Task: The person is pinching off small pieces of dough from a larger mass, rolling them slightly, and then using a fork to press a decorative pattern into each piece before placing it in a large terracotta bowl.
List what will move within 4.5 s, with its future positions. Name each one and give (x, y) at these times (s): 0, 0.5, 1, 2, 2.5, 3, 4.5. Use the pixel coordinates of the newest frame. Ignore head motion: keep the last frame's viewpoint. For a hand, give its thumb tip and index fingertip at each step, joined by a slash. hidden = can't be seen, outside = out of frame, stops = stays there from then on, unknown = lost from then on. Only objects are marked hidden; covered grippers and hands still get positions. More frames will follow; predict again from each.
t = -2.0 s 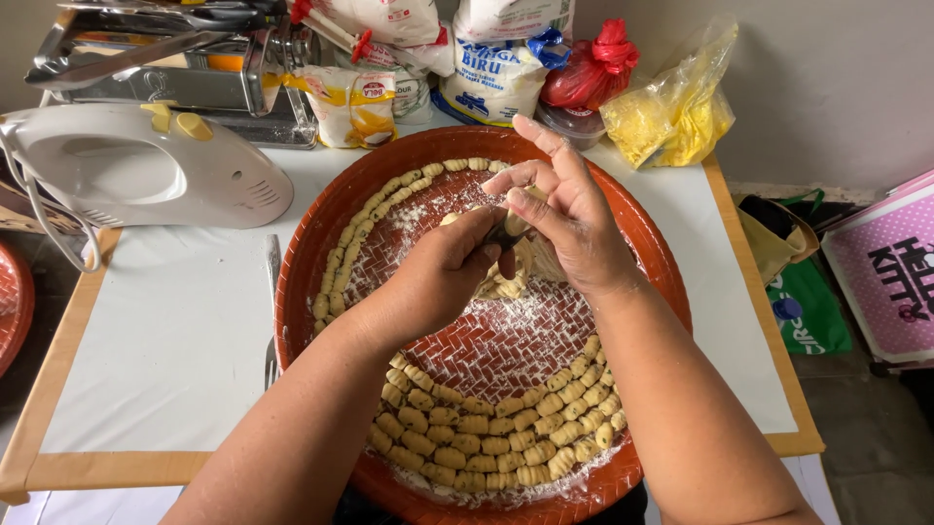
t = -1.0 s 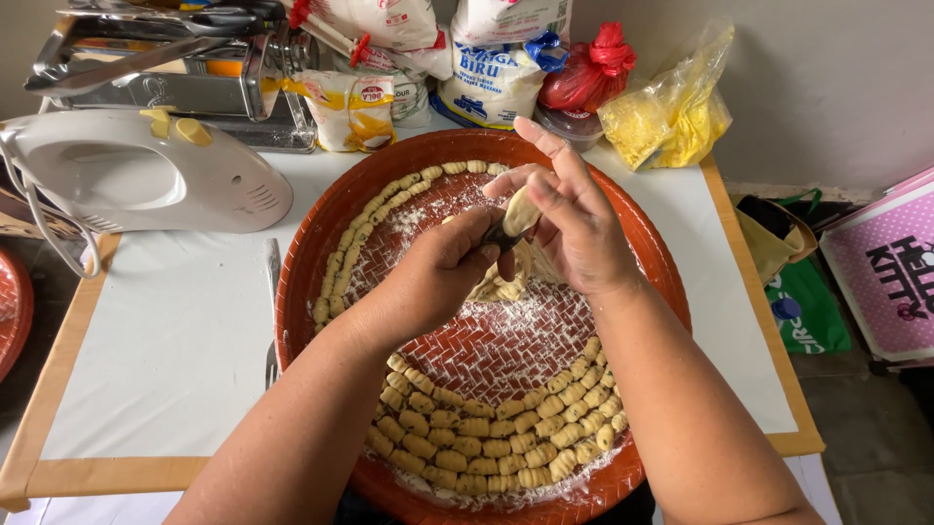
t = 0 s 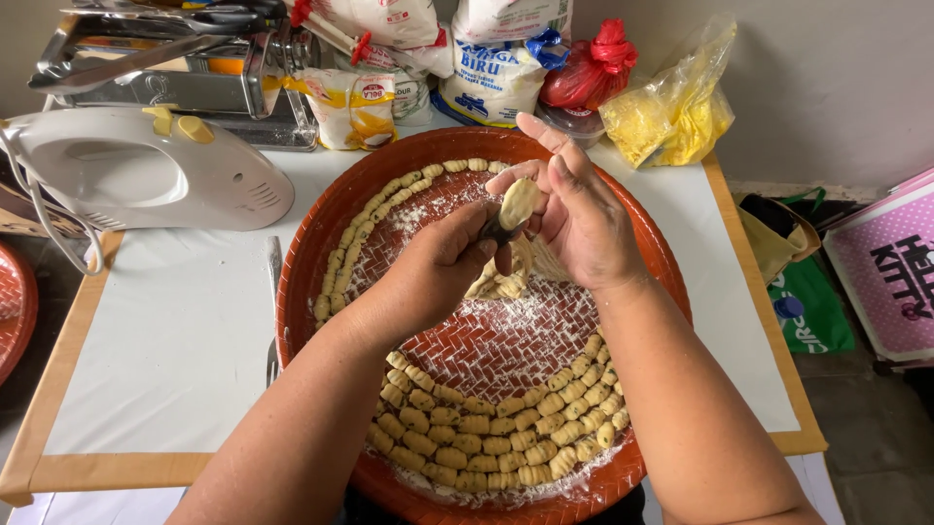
metal fork: (493, 229) (442, 192) (457, 200) (495, 229) (496, 230) (495, 230) (481, 216)
small ridged dough piece: (518, 203) (459, 148) (477, 163) (517, 196) (520, 204) (518, 205) (502, 182)
left hand: (491, 244)/(512, 218) (450, 208)/(475, 188) (463, 221)/(488, 195) (493, 247)/(510, 234) (492, 249)/(515, 232) (491, 248)/(512, 234) (481, 227)/(503, 207)
right hand: (558, 160)/(527, 119) (670, 120)/(628, 80) (639, 124)/(614, 109) (509, 203)/(520, 125) (535, 177)/(528, 118) (546, 172)/(537, 111) (505, 197)/(537, 127)

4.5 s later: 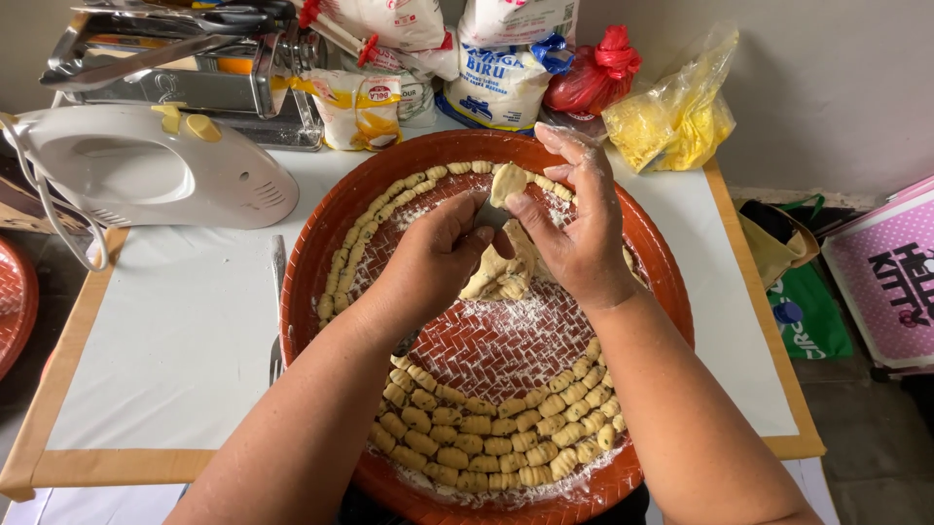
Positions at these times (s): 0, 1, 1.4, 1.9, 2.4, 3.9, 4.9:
small ridged dough piece: (508, 185) (507, 187) (511, 188) (512, 187) (513, 186) (521, 182) (533, 189)
left hand: (487, 230)/(508, 210) (488, 235)/(509, 220) (490, 237)/(511, 221) (488, 238)/(512, 225) (488, 239)/(512, 233) stops
right hand: (511, 199)/(544, 132) (491, 208)/(510, 191) (495, 204)/(519, 181) (500, 201)/(521, 184) (507, 187)/(524, 187) (519, 185)/(529, 170) (522, 187)/(528, 157)

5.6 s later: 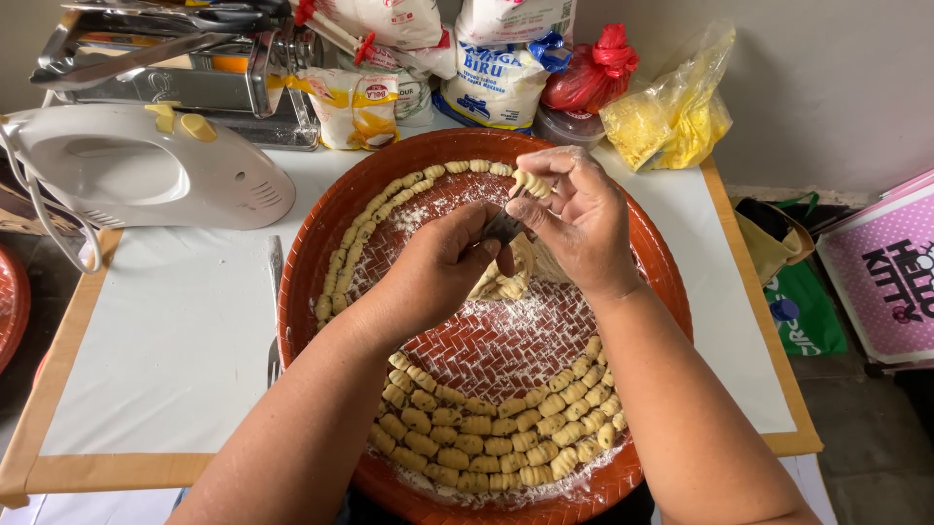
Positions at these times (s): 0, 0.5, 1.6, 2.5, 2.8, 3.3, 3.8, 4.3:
metal fork: (499, 229) (500, 229) (498, 236) (568, 327) (569, 324) (567, 320) (563, 318) (418, 229)
small ridged dough piece: (533, 184) (531, 182) (547, 165) (453, 179) (448, 182) (443, 183) (439, 183) hidden
left hand: (494, 249)/(515, 240) (488, 251)/(511, 237) (488, 256)/(503, 250) (538, 331)/(555, 338) (528, 334)/(540, 341) (526, 334)/(543, 333) (522, 315)/(545, 309) (420, 186)/(434, 163)
right hand: (511, 201)/(528, 165) (522, 199)/(528, 143) (546, 174)/(538, 150) (449, 190)/(444, 170) (446, 191)/(442, 177) (445, 187)/(439, 177) (442, 184)/(442, 179) (517, 120)/(506, 108)

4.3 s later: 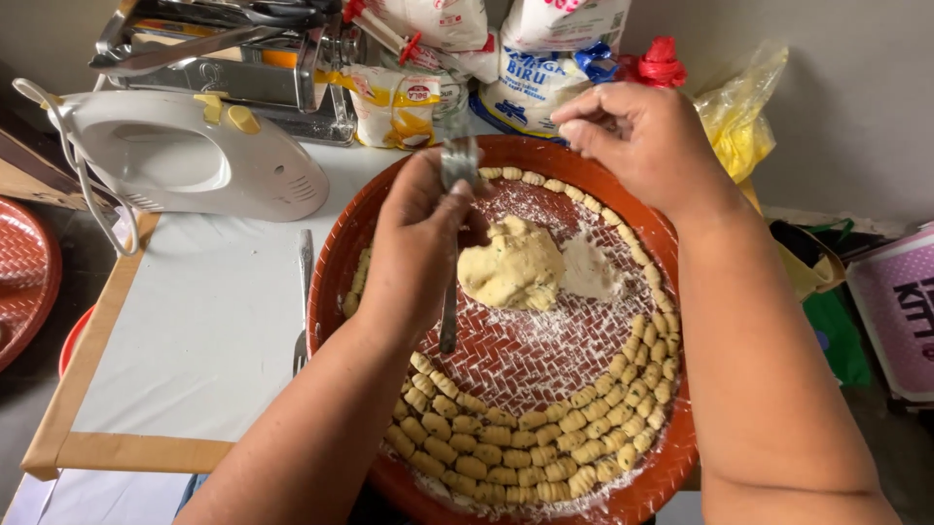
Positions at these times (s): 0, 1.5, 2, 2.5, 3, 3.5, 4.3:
metal fork: (454, 233) (530, 333) stops
small dough ball: hidden hidden hidden (570, 251) (664, 213) (548, 201) (542, 202)
left hand: (463, 192)/(480, 170) (522, 197)/(531, 164) (515, 264)/(537, 234) (527, 270)/(537, 250) (520, 271)/(534, 253) (524, 169)/(547, 176) (545, 201)/(539, 194)
right hand: (566, 130)/(555, 117) (560, 289)/(551, 276) (528, 266)/(548, 260) (583, 252)/(576, 233) (673, 213)/(676, 185) (562, 208)/(560, 170) (546, 205)/(551, 195)

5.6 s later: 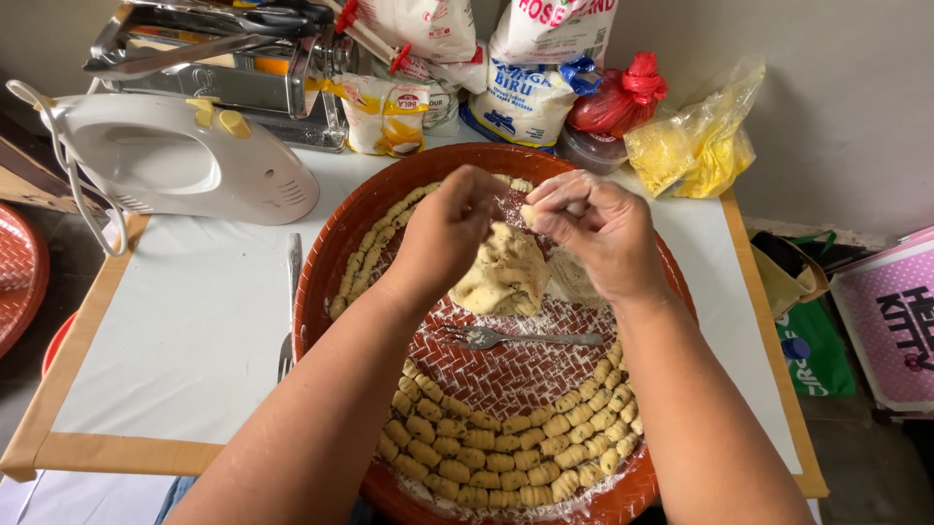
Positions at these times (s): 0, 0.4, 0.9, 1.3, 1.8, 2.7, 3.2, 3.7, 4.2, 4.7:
small dough ball: (531, 216) hidden hidden hidden hidden hidden hidden (425, 236) hidden hidden
left hand: (486, 212)/(508, 193) (347, 140)/(449, 95) (366, 143)/(483, 111) (360, 138)/(479, 105) (330, 140)/(438, 87) (353, 136)/(462, 99) (335, 134)/(438, 87) (348, 137)/(451, 95) (283, 133)/(364, 74) (305, 127)/(385, 78)
right hand: (536, 215)/(541, 203) (432, 310)/(420, 237) (440, 289)/(415, 233) (448, 286)/(436, 216) (439, 312)/(413, 253) (445, 287)/(440, 209) (433, 316)/(418, 242) (460, 269)/(446, 193) (460, 250)/(460, 226) (516, 218)/(510, 205)

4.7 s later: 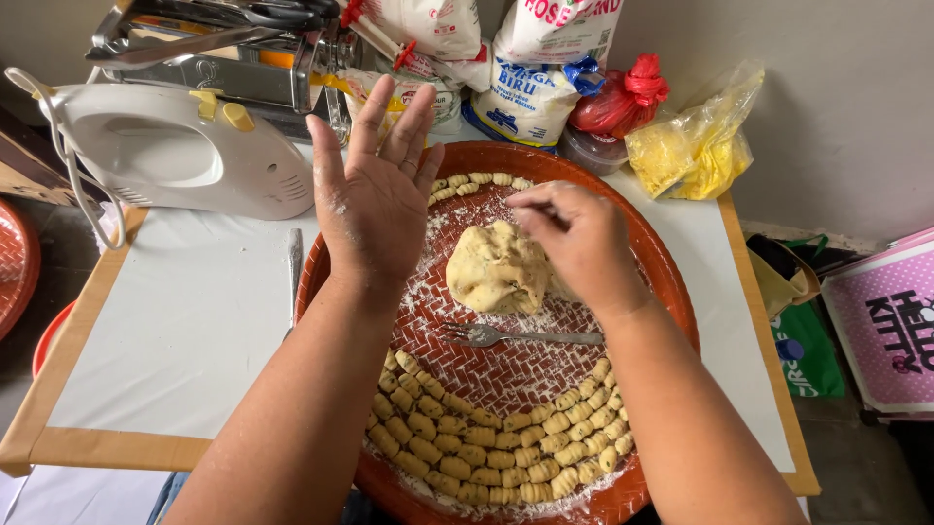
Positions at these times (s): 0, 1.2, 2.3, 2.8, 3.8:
small dough lump: hidden (543, 236) (535, 215) (529, 210) (518, 202)
left hand: (313, 124)/(392, 76) (329, 119)/(403, 79) (453, 145)/(513, 140) (473, 162)/(548, 170) (534, 203)/(533, 186)
right hand: (519, 218)/(514, 205) (538, 241)/(536, 224) (540, 234)/(538, 194) (486, 248)/(475, 234) (524, 211)/(534, 203)

